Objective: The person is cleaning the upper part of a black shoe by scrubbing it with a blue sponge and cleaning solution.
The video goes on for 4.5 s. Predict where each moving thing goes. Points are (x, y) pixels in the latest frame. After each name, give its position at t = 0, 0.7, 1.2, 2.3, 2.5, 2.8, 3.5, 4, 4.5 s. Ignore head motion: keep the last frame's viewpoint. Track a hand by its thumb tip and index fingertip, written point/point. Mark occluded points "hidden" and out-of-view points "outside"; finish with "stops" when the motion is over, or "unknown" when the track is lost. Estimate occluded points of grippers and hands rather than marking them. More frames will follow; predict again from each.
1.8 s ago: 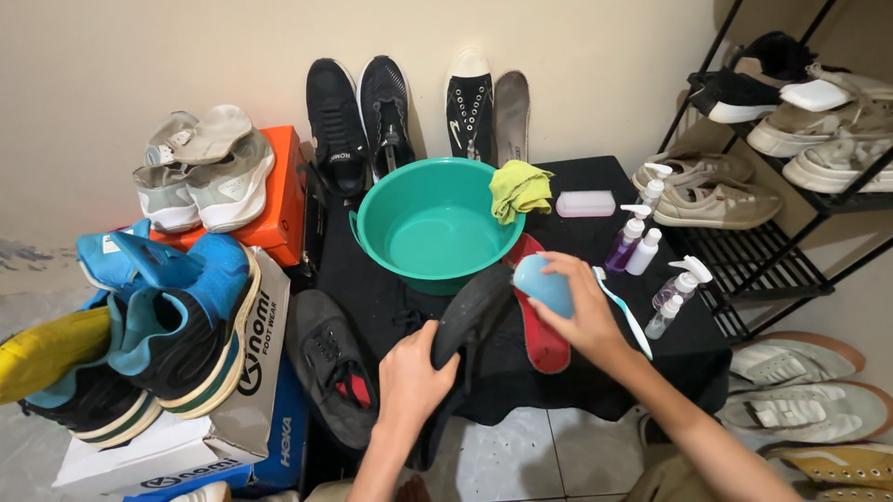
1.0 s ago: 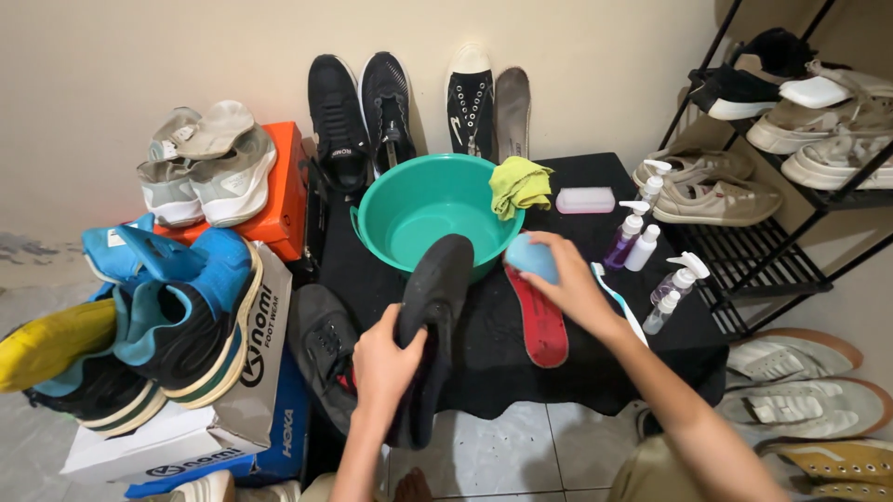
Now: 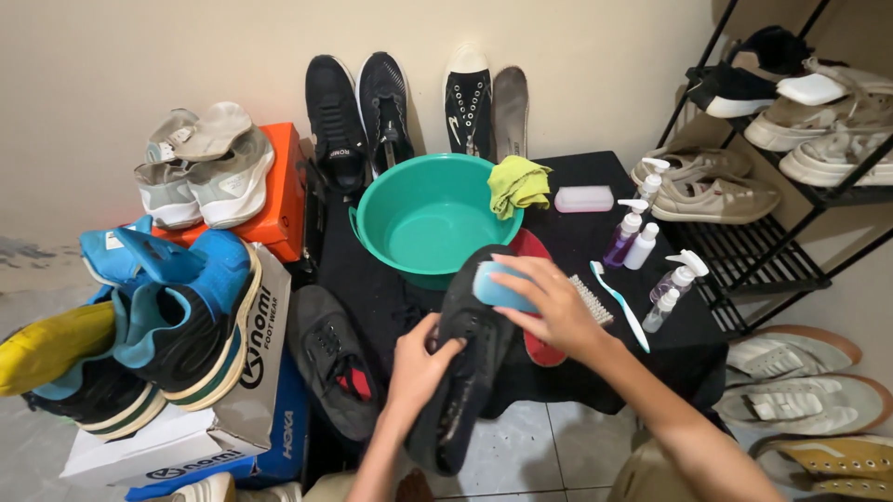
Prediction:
blue scrubbing sponge: (504, 287) (553, 256) (547, 264) (510, 283) (554, 250) (526, 272) (569, 243) (568, 255) (526, 287)
left hand: (462, 342)/(455, 321) (461, 338)/(453, 323) (458, 336)/(449, 320) (468, 341)/(455, 340) (464, 339)/(454, 337) (466, 339)/(457, 334) (456, 337)/(447, 338) (464, 333)/(462, 309) (461, 340)/(459, 325)
right hand: (494, 309)/(486, 276) (542, 271)/(549, 239) (538, 279)/(559, 242) (513, 301)/(506, 277) (543, 267)/(554, 236) (527, 286)/(522, 262) (553, 251)/(576, 222) (570, 238)/(576, 221) (517, 303)/(527, 265)

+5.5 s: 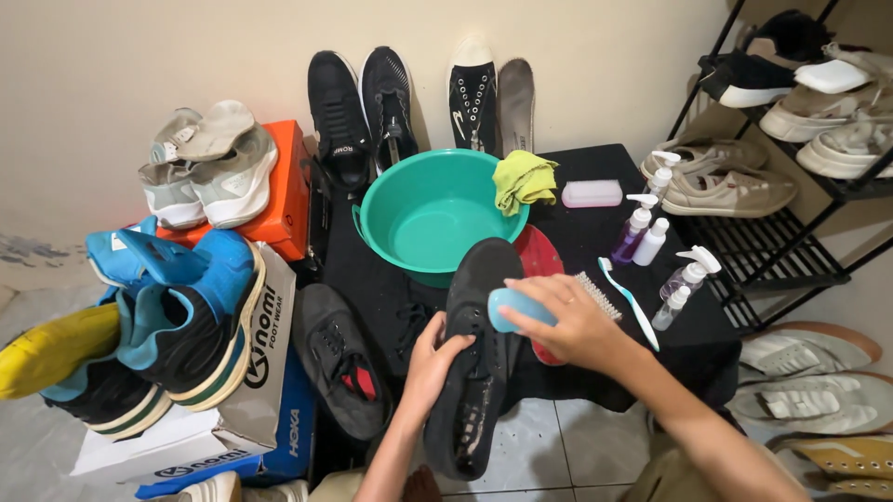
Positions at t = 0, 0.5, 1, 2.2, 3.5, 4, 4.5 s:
blue scrubbing sponge: (519, 310) (527, 293) (535, 283) (523, 302) (562, 256) (572, 255) (564, 265)
left hand: (469, 337)/(455, 342) (470, 334)/(457, 341) (462, 329)/(451, 335) (462, 326)/(453, 327) (493, 343)/(479, 329) stops
right hand: (530, 312)/(503, 310) (528, 314)/(520, 291) (532, 305)/(529, 279) (526, 325)/(514, 299) (551, 273)/(561, 238) (559, 268)/(574, 240) (549, 279)/(571, 241)

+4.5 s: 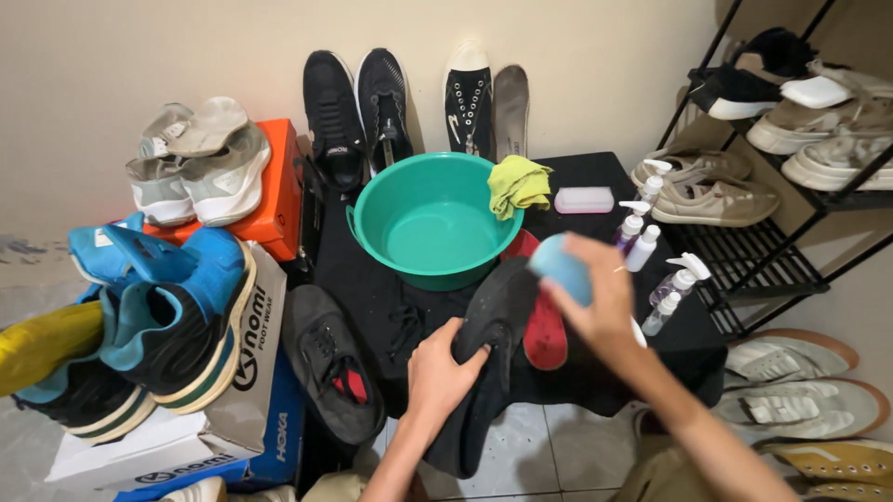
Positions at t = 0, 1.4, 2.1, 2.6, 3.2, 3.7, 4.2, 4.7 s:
blue scrubbing sponge: (560, 269) (552, 276) (537, 274) (542, 276) (520, 308) (519, 301) (531, 279) (562, 255)
left hand: (484, 346)/(471, 331) (485, 347)/(463, 351) (481, 346)/(463, 349) (480, 346)/(466, 346) (490, 347)/(473, 348) (490, 346)/(475, 348) (488, 347)/(471, 349) (482, 340)/(461, 350)
right hand: (544, 283)/(566, 246) (538, 296)/(556, 258) (539, 294)/(541, 268) (538, 294)/(540, 266) (522, 330)/(518, 303) (522, 318)/(521, 295) (539, 295)/(535, 275) (561, 276)/(562, 241)

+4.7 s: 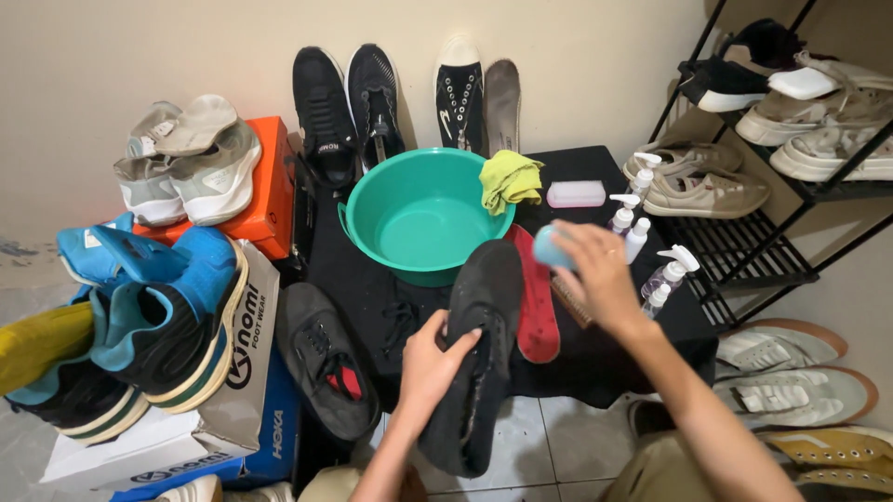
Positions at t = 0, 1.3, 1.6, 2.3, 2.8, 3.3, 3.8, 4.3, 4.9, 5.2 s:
black canvas shoe without laces: (473, 356) (461, 361) (462, 360) (460, 353) (455, 326) (434, 284) (418, 299) (407, 306) (410, 318) (420, 285)
blue scrubbing sponge: (554, 248) (540, 258) (540, 269) (549, 268) (541, 297) (550, 277) (524, 342) (526, 360) (524, 343) (560, 285)
left hand: (474, 334)/(455, 344) (462, 336)/(437, 346) (466, 337)/(437, 346) (460, 332)/(446, 339) (446, 313)/(434, 301) (428, 294)/(402, 271) (417, 311)/(387, 301) (362, 283)/(317, 302) (352, 316)/(327, 280) (343, 309)/(323, 290)
right hand: (553, 269)/(553, 235) (529, 272)/(541, 241) (531, 286)/(544, 246) (545, 267)/(553, 238) (527, 302)/(530, 260) (542, 278)/(552, 239) (510, 356)/(497, 316) (509, 381)/(495, 345) (527, 364)/(503, 326) (543, 315)/(542, 267)

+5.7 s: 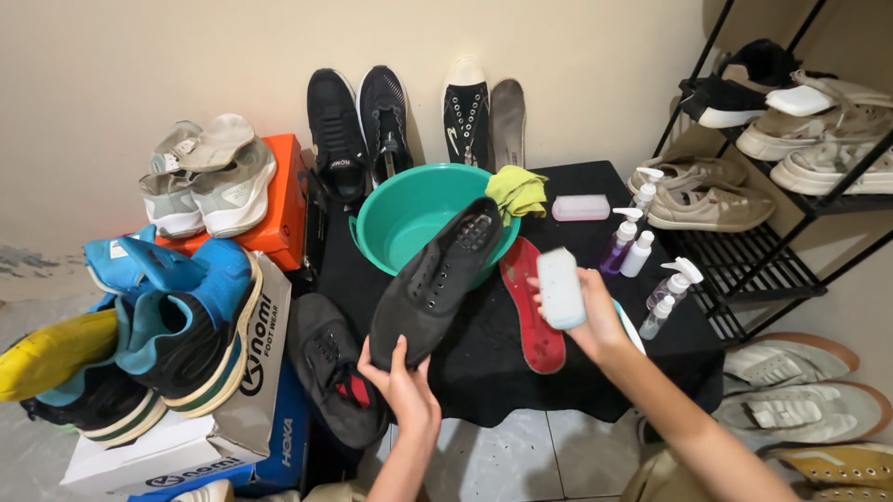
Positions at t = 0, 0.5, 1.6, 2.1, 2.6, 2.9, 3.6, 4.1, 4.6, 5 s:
blue scrubbing sponge: (561, 289) (473, 295) (534, 246) (506, 271) (505, 274) (449, 349) (487, 282) (486, 286) (491, 285) (457, 347)
left hand: (400, 339)/(372, 338) (397, 339)/(383, 344) (388, 330)/(372, 324) (379, 328)/(365, 319) (381, 328)/(367, 318) (382, 330)/(367, 320) (388, 334)/(374, 324) stops
right hand: (572, 270)/(538, 266) (481, 317)/(466, 296) (531, 257)/(543, 230) (503, 293)/(505, 264) (502, 294)/(508, 262) (456, 368)/(444, 348) (487, 305)/(491, 276) (487, 311)/(492, 276) (491, 307)/(492, 278) (465, 362)/(443, 350)

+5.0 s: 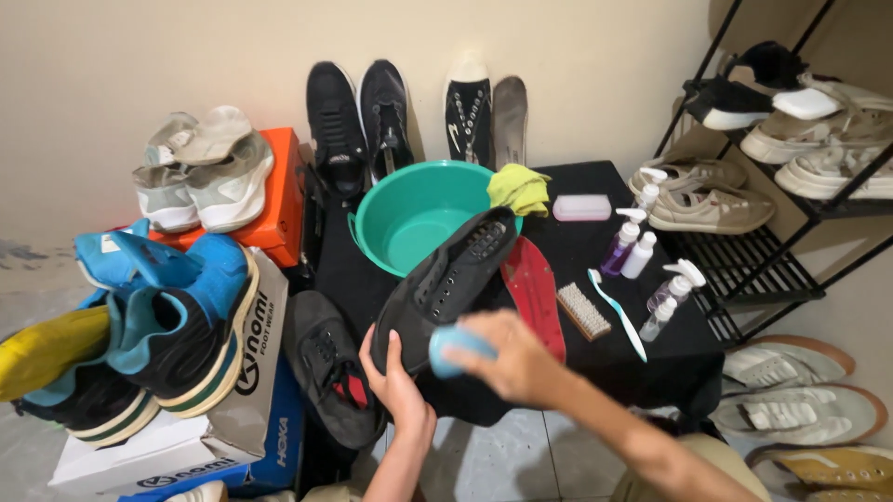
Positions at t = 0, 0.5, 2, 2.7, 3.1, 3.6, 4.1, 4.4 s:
black canvas shoe without laces: (441, 290) (443, 289) (443, 286) (451, 287) (463, 291) (467, 299) (452, 290) (450, 290)
blue scrubbing sponge: (459, 350) (479, 329) (547, 265) (478, 338) (546, 272) (542, 272) (551, 270) (480, 317)
left hand: (391, 336)/(376, 326) (392, 334)/(377, 324) (392, 331)/(376, 322) (404, 334)/(384, 323) (411, 335)/(390, 321) (410, 334)/(395, 320) (389, 336)/(376, 325) (391, 337)/(379, 327)
right hand: (468, 366)/(446, 353) (484, 346)/(467, 330) (543, 267)/(560, 236) (478, 362)/(467, 342) (544, 293)/(554, 262) (534, 295)/(540, 265) (545, 291)/(566, 259) (487, 335)/(471, 315)

